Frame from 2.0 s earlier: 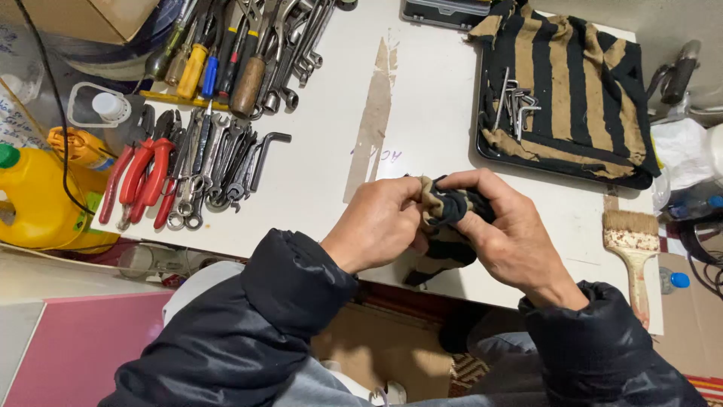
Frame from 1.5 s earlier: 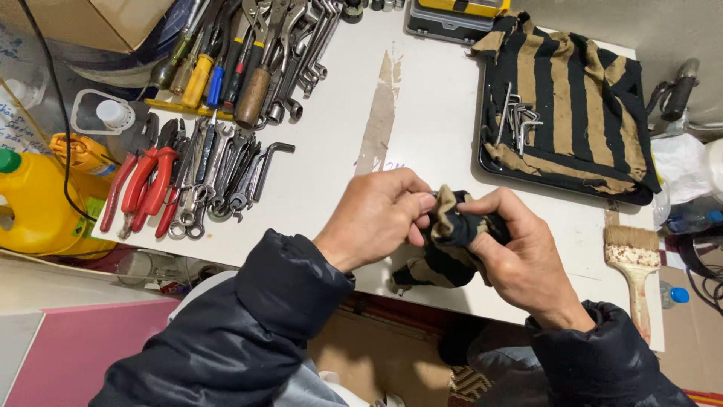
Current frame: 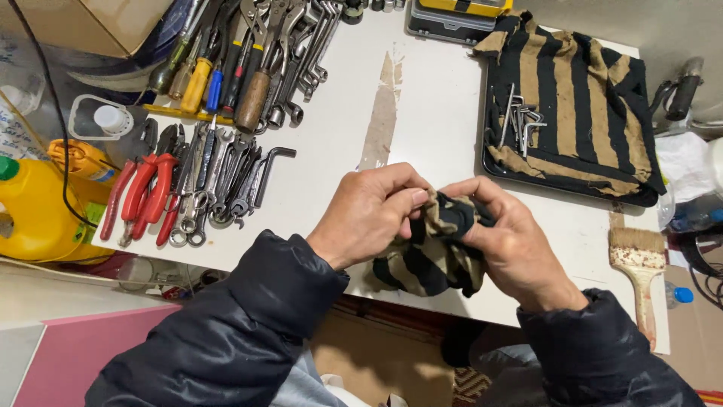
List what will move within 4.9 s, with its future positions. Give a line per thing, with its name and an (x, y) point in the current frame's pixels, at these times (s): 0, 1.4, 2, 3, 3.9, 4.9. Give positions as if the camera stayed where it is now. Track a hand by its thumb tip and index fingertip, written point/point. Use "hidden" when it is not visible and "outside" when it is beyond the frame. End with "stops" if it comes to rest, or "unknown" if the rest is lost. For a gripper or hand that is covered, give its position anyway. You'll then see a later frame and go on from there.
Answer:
black and tan striped rag: (438, 244) (443, 237) (457, 245) (474, 211) (467, 217) (470, 233)
large dark hex key: hidden hidden hidden (465, 183) (477, 199) (478, 198)
left hand: (421, 193)/(431, 194) (432, 199)/(429, 209) (444, 201)/(450, 208) (452, 219)/(451, 215) (463, 240)/(464, 244) (457, 226)/(465, 224)
right hand: (444, 221)/(441, 193) (457, 224)/(451, 192) (470, 219)/(470, 191) (498, 209)/(473, 163) (479, 199)/(493, 180) (480, 209)/(492, 200)

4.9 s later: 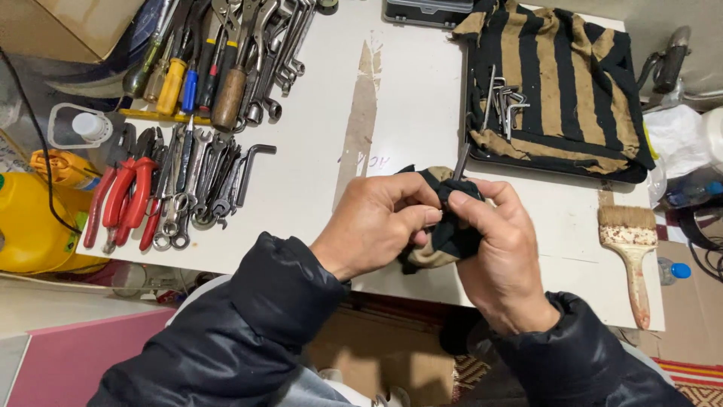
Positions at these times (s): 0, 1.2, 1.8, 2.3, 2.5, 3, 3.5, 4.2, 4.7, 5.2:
black and tan striped rag: (448, 220) (451, 200) (455, 188) (448, 200) (451, 192) (455, 186) (439, 191) (449, 216) (451, 217) (443, 187)
large dark hex key: (454, 184) (457, 178) (454, 191) (466, 171) (469, 172) (464, 178) (455, 177) (446, 168) (443, 161) (456, 170)
left hand: (435, 214)/(443, 212) (442, 207)/(448, 194) (443, 207)/(436, 203) (440, 199)/(436, 189) (457, 205)/(449, 194) (444, 197)/(442, 205) (431, 188)/(429, 194) (428, 193)/(432, 187) (427, 186)/(436, 180) (432, 198)/(439, 190)
right hand: (456, 196)/(469, 186) (457, 190)/(471, 179) (479, 168)/(488, 147) (459, 178)/(460, 173) (463, 173)/(464, 169) (465, 160)/(482, 147) (447, 189)/(464, 169) (462, 228)/(446, 160) (478, 182)/(470, 155) (454, 191)/(475, 144)

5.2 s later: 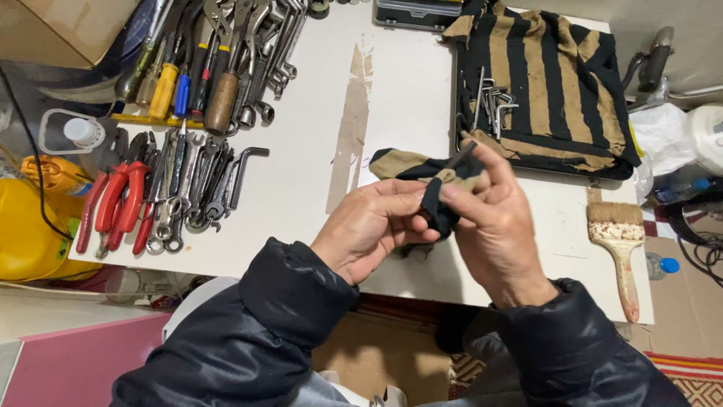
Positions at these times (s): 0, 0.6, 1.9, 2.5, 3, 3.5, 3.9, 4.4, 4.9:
black and tan striped rag: (435, 187) (437, 206) (440, 191) (435, 200) (444, 193) (468, 182) (433, 218) (442, 231) (444, 230)
large dark hex key: (447, 170) (426, 202) (434, 192) (427, 198) (430, 201) (423, 190) (412, 209) (422, 207) (423, 203)
left hand: (424, 198)/(431, 189) (421, 193)/(426, 192) (428, 206)/(428, 203) (428, 206)/(428, 196) (423, 210)/(423, 203) (402, 204)/(403, 203) (405, 215)/(406, 207) (409, 208)/(414, 207) (417, 202)/(416, 197)
right hand: (446, 189)/(465, 144) (459, 167)/(452, 176) (468, 154)/(463, 169) (453, 157)/(443, 175) (465, 168)/(466, 172) (527, 147)/(519, 149) (440, 215)/(432, 188) (453, 198)/(448, 195) (457, 180)/(446, 189)

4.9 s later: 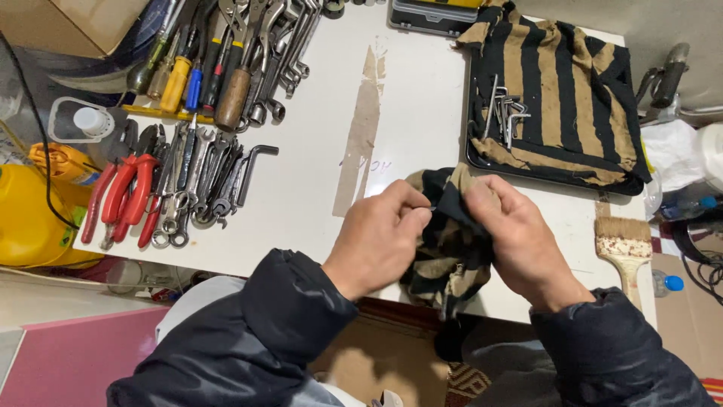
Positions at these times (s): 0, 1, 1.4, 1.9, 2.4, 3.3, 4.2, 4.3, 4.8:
black and tan striped rag: (452, 237) (453, 245) (453, 257) (441, 191) (457, 199) (442, 218) (438, 212) (445, 216) (444, 219)
large dark hex key: (433, 209) (438, 213) (439, 215) (432, 220) (429, 207) (425, 210) (439, 223) stops
left hand: (427, 208)/(425, 203) (432, 237)/(442, 239) (427, 219)/(425, 214) (432, 202)/(435, 207) (423, 195)/(432, 191) (421, 199)/(434, 196) (432, 213)/(440, 199) (438, 213)/(439, 200) (443, 208)/(440, 200)
right hand: (468, 188)/(456, 196) (471, 188)/(484, 232) (475, 160)/(471, 221) (455, 180)/(452, 197) (468, 197)/(478, 169) (446, 197)/(440, 185) (445, 200)/(442, 182) (445, 189)/(444, 170) (442, 192)/(439, 178)

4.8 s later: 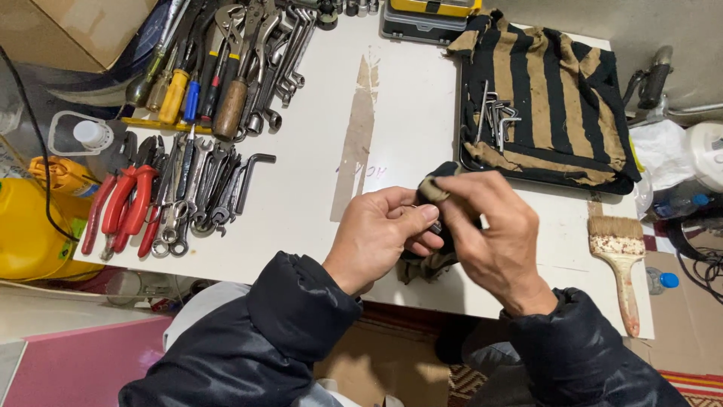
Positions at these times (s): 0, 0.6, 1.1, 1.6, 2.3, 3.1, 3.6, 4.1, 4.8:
black and tan striped rag: (437, 220) (441, 228) (452, 217) (463, 200) (460, 191) (450, 219) (470, 204) (475, 204) (476, 209)
large dark hex key: (433, 223) (431, 214) (430, 206) (442, 197) (449, 204) (450, 203) (450, 202) (455, 204) (465, 211)
left hand: (436, 209)/(434, 202) (431, 211)/(437, 202) (433, 218)/(435, 209) (432, 218)/(436, 208) (442, 207)/(462, 217) (437, 212)/(447, 210) (438, 218)/(449, 218) (441, 210)/(457, 221) (453, 241)/(468, 227)
right hand: (435, 193)/(432, 180) (446, 197)/(441, 181) (458, 176)/(451, 167) (492, 155)/(485, 141) (482, 171)/(485, 156) (450, 199)/(447, 190) (491, 172)/(490, 159) (497, 164)/(500, 148) (503, 171)/(505, 156)

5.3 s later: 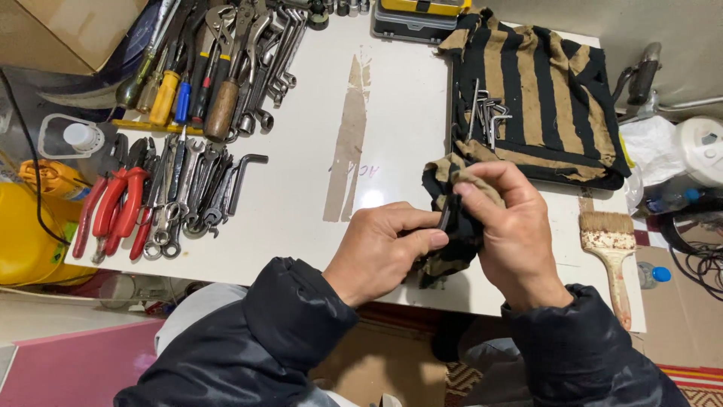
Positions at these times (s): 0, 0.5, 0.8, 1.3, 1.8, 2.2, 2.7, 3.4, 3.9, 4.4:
black and tan striped rag: (454, 217) (457, 224) (441, 230) (445, 238) (444, 240) (454, 230) (469, 216) (436, 241) (440, 235) (464, 201)
large dark hex key: (446, 213) (434, 188) (444, 191) (437, 216) (438, 212) (444, 209) (448, 201) (442, 192) (439, 193) (435, 194)
left hand: (444, 231)/(447, 213) (430, 214)/(433, 201) (426, 223)/(435, 214) (432, 225)/(440, 212) (433, 224)/(441, 216) (433, 225)/(444, 209) (435, 224)/(440, 210) (424, 215)/(434, 218) (424, 212)/(437, 215) (416, 202)/(437, 213)
right hand: (460, 186)/(466, 170) (476, 198)/(473, 178) (435, 210)/(434, 185) (438, 201)/(437, 183) (442, 197)/(443, 182) (461, 183)/(459, 169) (491, 161)/(494, 145) (439, 204)/(437, 190) (445, 197)/(441, 183) (499, 167)/(487, 152)

